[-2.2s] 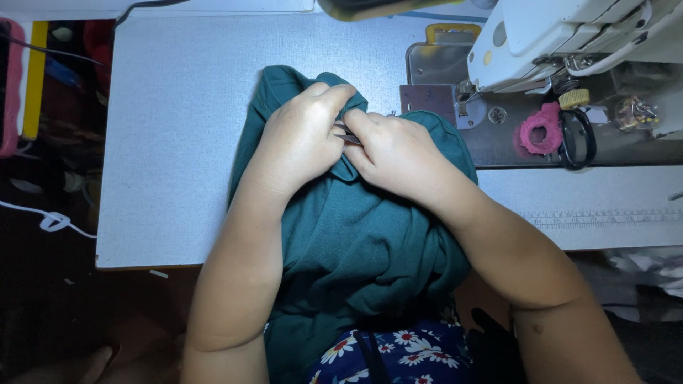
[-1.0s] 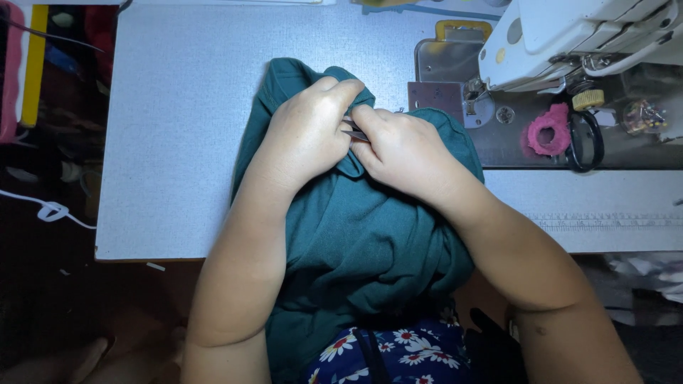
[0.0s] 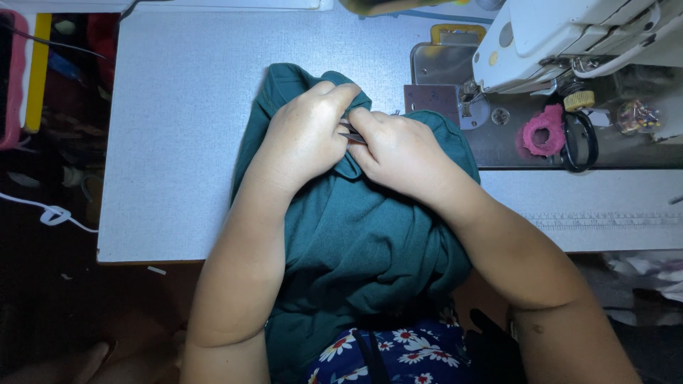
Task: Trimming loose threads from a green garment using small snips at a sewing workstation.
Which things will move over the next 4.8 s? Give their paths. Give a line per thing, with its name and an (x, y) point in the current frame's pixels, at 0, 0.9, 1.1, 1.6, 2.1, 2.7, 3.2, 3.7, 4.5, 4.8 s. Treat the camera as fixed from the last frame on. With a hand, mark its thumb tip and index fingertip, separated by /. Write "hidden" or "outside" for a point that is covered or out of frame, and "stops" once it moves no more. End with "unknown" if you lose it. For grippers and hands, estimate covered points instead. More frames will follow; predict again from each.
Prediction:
left hand: (337, 124)/(355, 92) (336, 127)/(353, 108) (336, 127)/(353, 108) (338, 127)/(352, 114) (339, 131)/(352, 118) (338, 129)/(350, 122) (337, 131)/(347, 128) stops

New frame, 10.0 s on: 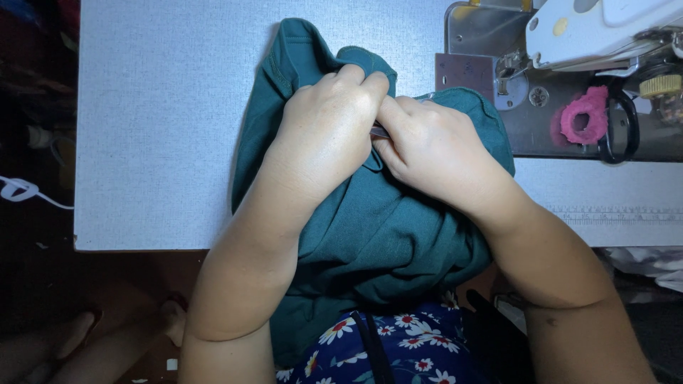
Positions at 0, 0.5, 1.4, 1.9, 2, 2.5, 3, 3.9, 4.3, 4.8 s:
left hand: (351, 109)/(366, 110) (349, 108)/(366, 110) (361, 110)/(371, 106) (359, 108)/(371, 108) (358, 108)/(370, 110) (362, 114)/(378, 107) stops
right hand: (377, 131)/(383, 122) (379, 131)/(385, 125) (383, 134)/(391, 134) stops

